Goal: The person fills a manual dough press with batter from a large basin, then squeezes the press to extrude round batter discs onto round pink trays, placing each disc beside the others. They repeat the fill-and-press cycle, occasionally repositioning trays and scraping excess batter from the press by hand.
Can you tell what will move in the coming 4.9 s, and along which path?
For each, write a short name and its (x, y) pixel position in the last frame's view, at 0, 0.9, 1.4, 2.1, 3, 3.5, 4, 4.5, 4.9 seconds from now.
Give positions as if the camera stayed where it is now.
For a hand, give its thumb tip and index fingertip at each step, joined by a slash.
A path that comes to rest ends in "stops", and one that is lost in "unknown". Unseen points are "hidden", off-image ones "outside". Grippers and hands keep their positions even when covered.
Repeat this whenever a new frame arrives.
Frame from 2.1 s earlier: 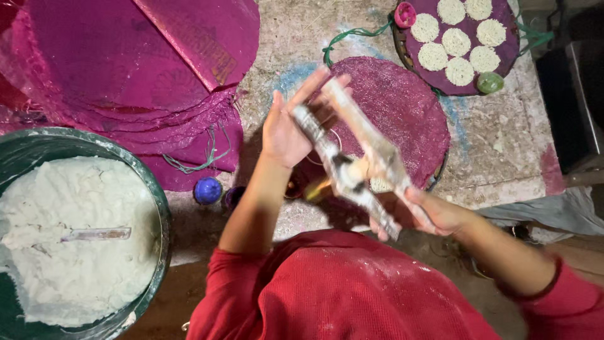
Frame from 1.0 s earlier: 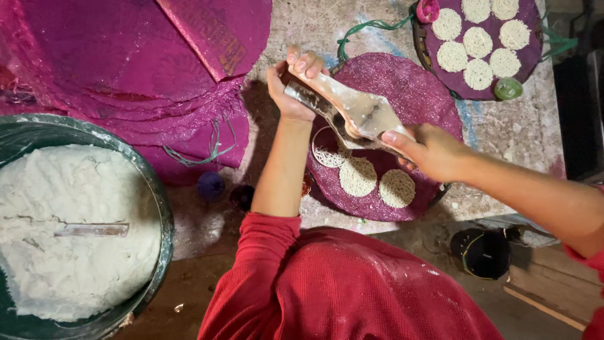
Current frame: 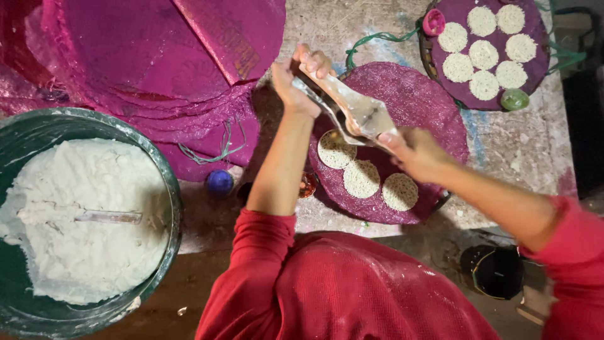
wooden dough press with brass barrel: (361, 117) (485, 160) (485, 157) (355, 87) (368, 88) (372, 74) (419, 69) (485, 129) (499, 150)
white plastic ring mold: (337, 149) (338, 133) (351, 114) (349, 113) (349, 113) (349, 113) (349, 113) (355, 117) (356, 120)
left hand: (288, 55)/(301, 61) (337, 165)/(335, 109) (356, 121)/(349, 82) (268, 31)/(295, 45) (293, 35)/(314, 48) (299, 8)/(325, 23) (340, 99)/(337, 72) (359, 141)/(375, 117) (371, 130)/(374, 126)
right hand: (386, 134)/(393, 155) (498, 201)/(457, 183) (501, 204)/(462, 182) (385, 91)/(395, 122) (400, 93)/(405, 119) (405, 77)/(412, 105) (441, 81)/(423, 109) (497, 165)/(456, 175) (507, 198)/(464, 196)

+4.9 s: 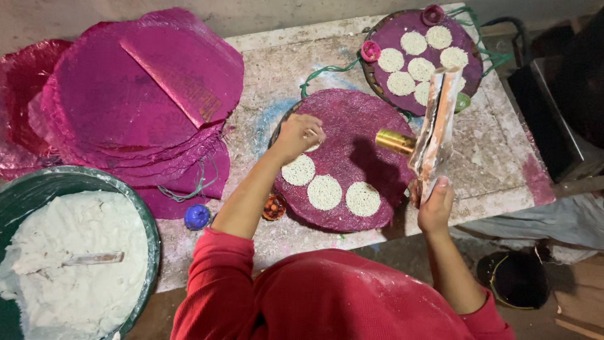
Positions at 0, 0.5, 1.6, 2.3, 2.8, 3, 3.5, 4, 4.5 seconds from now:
wooden dough press with brass barrel: (431, 137) (434, 150) (306, 246) (119, 316) outside outside outside outside outside
white plastic ring mold: (310, 135) hidden (341, 108) stops
round woven tray with pink mat: (345, 161) (344, 161) (323, 136) stops
flat wooden spatula: (81, 260) (81, 260) (81, 260) (81, 260) (81, 260) (69, 251) (22, 217) (87, 272) (95, 250)
left hand: (322, 141)/(324, 137) (313, 140)/(309, 111) (308, 262)/(349, 225) (86, 337)/(95, 310) (24, 325)/(42, 306) outside outside outside outside
right hand: (447, 177)/(415, 185) (450, 189)/(418, 197) (362, 264)/(375, 223) (186, 265)/(166, 259) outside (82, 247)/(76, 231) (77, 216)/(75, 205) (104, 279)/(79, 264) (106, 255)/(90, 243)

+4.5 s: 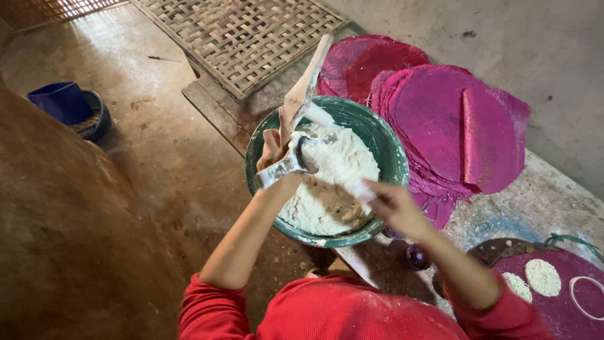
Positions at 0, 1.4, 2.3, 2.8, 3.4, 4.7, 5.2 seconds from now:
wooden dough press with brass barrel: (300, 146) (287, 158) (309, 165) (298, 155) (541, 329) outside outside
white plastic ring mold: (589, 298) (589, 298) (589, 298) (589, 298) (589, 298) (589, 298) (534, 287)
round woven tray with pink mat: (547, 293) (547, 293) (547, 293) (547, 293) (547, 293) outside (557, 333)
flat wooden spatula: (363, 192) (318, 160) (334, 176) (331, 190) stops
left hand: (299, 150)/(298, 132) (300, 159)/(287, 130) (321, 175)/(312, 138) (310, 183)/(316, 173) (506, 328)/(505, 304) (498, 287)/(503, 263) (500, 314)/(531, 289)
right hand: (367, 202)/(360, 183) (341, 181)/(330, 162) (349, 180)/(350, 175) (388, 147)/(385, 101) outside outside outside

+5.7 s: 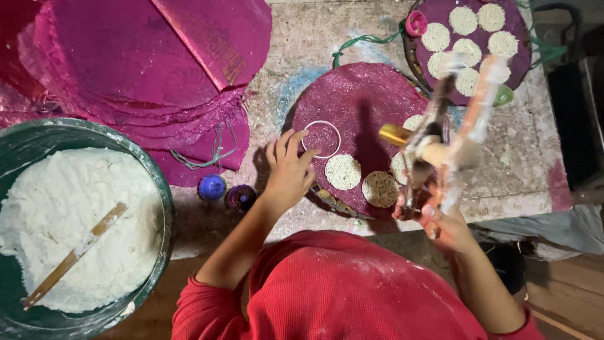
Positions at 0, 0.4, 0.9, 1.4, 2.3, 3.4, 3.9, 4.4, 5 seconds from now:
wooden dough press with brass barrel: (434, 151) (347, 135) (315, 103) (324, 92) (327, 97) (477, 155) (489, 167) (507, 167) (524, 149)
white plastic ring mold: (321, 139) (317, 137) (317, 137) (317, 137) (317, 137) (324, 143) (325, 144) (193, 108) (288, 163)
left hand: (310, 169)/(317, 151) (259, 71)/(304, 60) (240, 71)/(256, 74) (249, 47)/(267, 56) (260, 48)/(279, 53) (323, 165)/(318, 120) (324, 167)/(318, 122) (213, 138)/(211, 132) (279, 196)/(284, 190)
right hand: (423, 202)/(417, 174) (400, 147)/(382, 175) (352, 114)/(371, 152) (354, 109)/(363, 132) (361, 113)/(362, 131) (491, 195)/(440, 179) (498, 206)/(447, 190) (514, 206)/(468, 181) (499, 173)/(510, 182)

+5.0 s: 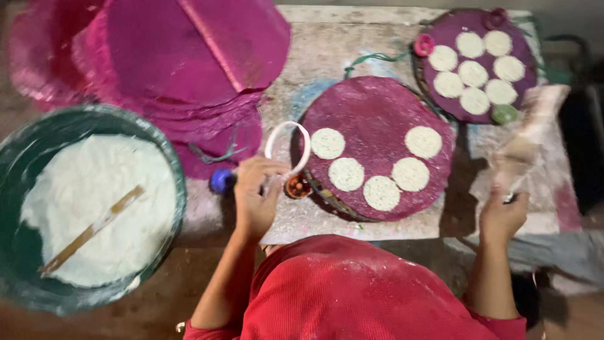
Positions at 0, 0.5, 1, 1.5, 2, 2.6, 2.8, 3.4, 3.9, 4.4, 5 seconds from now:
wooden dough press with brass barrel: (517, 154) (510, 196) stops
white plastic ring mold: (288, 148) (327, 147) (240, 136) hidden hidden hidden hidden hidden hidden hidden (331, 108)
round woven tray with pink mat: (372, 149) (372, 149) (407, 118) (550, 133) (569, 155) (552, 149) (548, 137) (552, 149) (547, 144) (544, 146) (498, 153)
small pink plastic cap: hidden hidden hidden (385, 166) (404, 167) (352, 129) (378, 138) stops
left hand: (278, 181)/(283, 174) (318, 175)/(320, 168) (251, 160)/(247, 153) (374, 170)/(386, 169) (387, 183)/(395, 159) (320, 128)/(320, 116) (377, 158)/(382, 148) (384, 147)/(387, 140) (387, 177)/(395, 168) (385, 163)/(384, 159) (331, 136)/(336, 126)
right hand: (496, 181)/(508, 191) (466, 188)/(475, 179) (485, 179)/(483, 160) (574, 228)/(591, 210) (590, 257)/(603, 241) (583, 243)/(592, 231) (582, 237)/(594, 219) (585, 245)/(597, 231) (582, 241)/(593, 221) (580, 239)/(594, 222) (550, 227)/(559, 211)

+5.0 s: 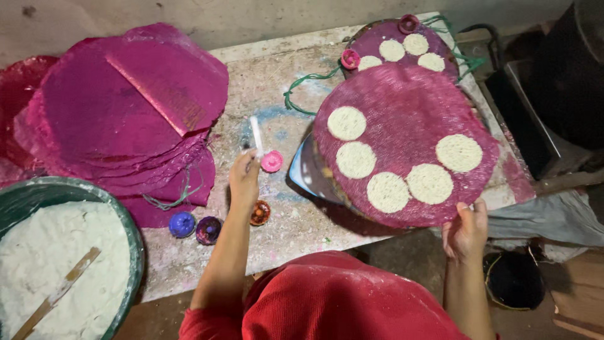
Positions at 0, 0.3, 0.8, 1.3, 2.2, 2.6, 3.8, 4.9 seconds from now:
wooden dough press with brass barrel: (430, 182) (430, 182) (430, 182) (431, 171) outside outside outside outside
white plastic ring mold: (256, 136) (302, 132) (288, 154) (279, 166) (279, 166) (279, 166) hidden hidden
round woven tray with pink mat: (405, 146) (342, 174) (334, 178) (330, 177) (262, 186) stops
flat wooden spatula: (59, 293) (59, 293) (59, 293) (59, 293) (59, 293) (59, 293) (60, 288) outside
left hand: (261, 160)/(265, 151) (288, 154)/(292, 149) (280, 155)/(281, 142) (263, 172)/(259, 160) (150, 329)/(159, 291) outside outside outside
right hand: (461, 201)/(466, 185) (408, 196)/(406, 180) (409, 185)/(408, 177) (427, 197)/(458, 181) (175, 314)/(206, 289) (67, 229)/(43, 245) (54, 294)/(37, 304) outside

